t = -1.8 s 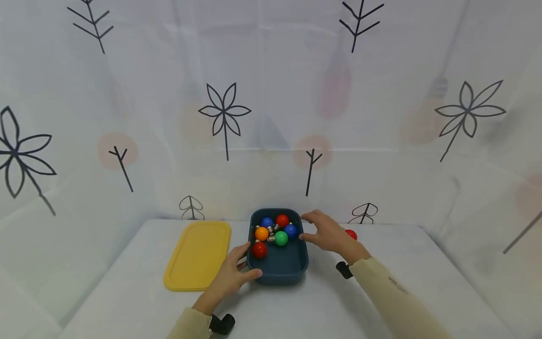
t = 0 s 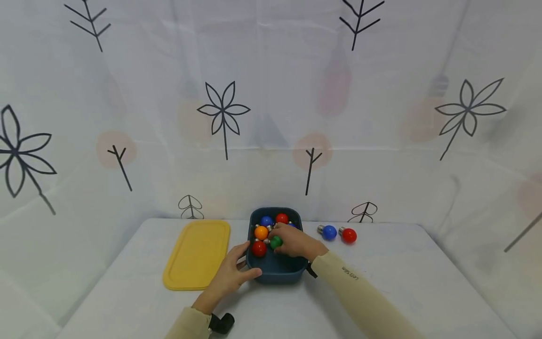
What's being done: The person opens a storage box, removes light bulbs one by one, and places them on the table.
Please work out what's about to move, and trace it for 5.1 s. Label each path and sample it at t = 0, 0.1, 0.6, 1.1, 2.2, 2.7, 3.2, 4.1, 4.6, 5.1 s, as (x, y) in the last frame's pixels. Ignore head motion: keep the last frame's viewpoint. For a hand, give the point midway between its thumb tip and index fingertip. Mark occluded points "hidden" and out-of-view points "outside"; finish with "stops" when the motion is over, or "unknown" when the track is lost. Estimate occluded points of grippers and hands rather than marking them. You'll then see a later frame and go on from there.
green light bulb: (276, 242) (276, 243) (275, 243) (282, 236) (335, 223) (352, 226) (362, 229) (361, 236) stops
right hand: (278, 248) (277, 250) (278, 250) (282, 240) (337, 225) (355, 228) (363, 230) (361, 240) (362, 239) (357, 231)

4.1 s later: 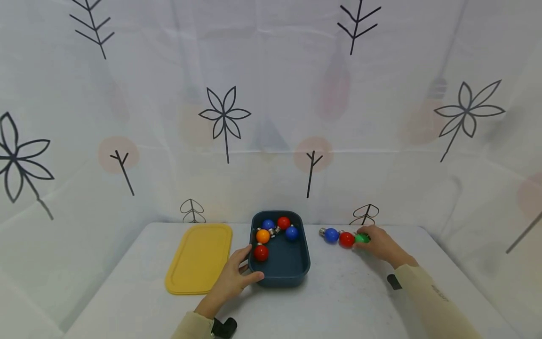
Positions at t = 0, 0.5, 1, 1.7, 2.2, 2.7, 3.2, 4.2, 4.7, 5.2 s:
blue light bulb: (291, 234) (291, 234) (291, 234) (291, 234) (291, 234) (291, 234) (290, 233) (286, 239) (284, 243) (284, 246)
right hand: (363, 242) (364, 241) (359, 233) (329, 230) (305, 230) (293, 235) (289, 238) (287, 242) (286, 246) (285, 251)

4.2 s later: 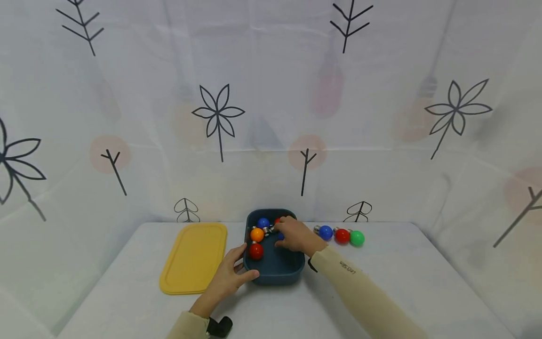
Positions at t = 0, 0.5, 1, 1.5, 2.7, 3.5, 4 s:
blue light bulb: (280, 236) (279, 240) (278, 243) (279, 245) (293, 232) (339, 227) (360, 228)
right hand: (282, 240) (281, 244) (280, 249) (281, 250) (294, 236) (341, 229) (364, 230)

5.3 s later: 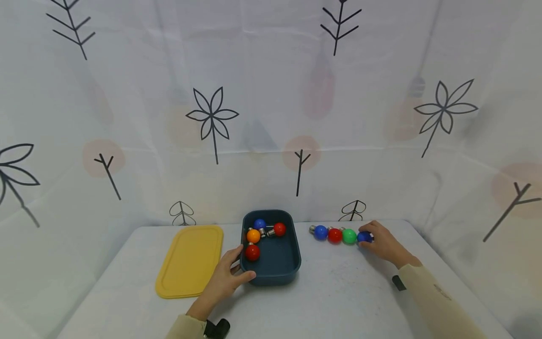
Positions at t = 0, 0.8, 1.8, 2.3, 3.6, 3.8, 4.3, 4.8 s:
right hand: (368, 238) (365, 234) (320, 232) (302, 235) (263, 247) (263, 246) (257, 251) (256, 255)

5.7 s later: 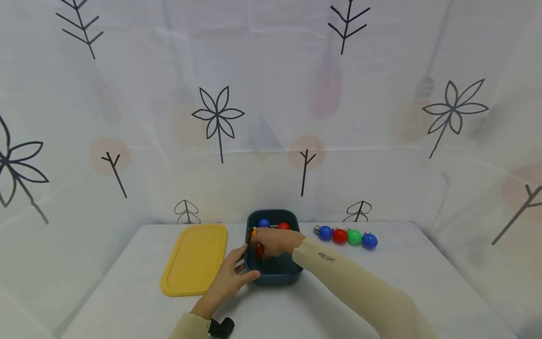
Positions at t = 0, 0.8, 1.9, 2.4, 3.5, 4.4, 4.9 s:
red light bulb: (259, 250) (261, 249) (295, 236) (317, 240) (328, 250) stops
right hand: (265, 259) (267, 258) (299, 238) (321, 242) (333, 251) (334, 248) (332, 241)

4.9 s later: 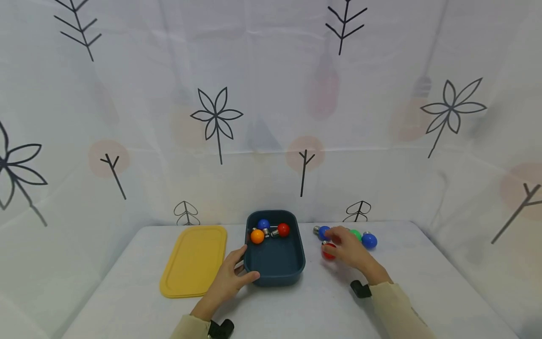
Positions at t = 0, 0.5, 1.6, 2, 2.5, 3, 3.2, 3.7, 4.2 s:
red light bulb: (283, 230) (283, 230) (283, 228) (280, 229) (280, 233) (276, 244) (274, 245) (275, 244) (285, 239)
right hand: (331, 242) (314, 236) (283, 232) (282, 234) (282, 238) (280, 249) (278, 251) (277, 250) (286, 244)

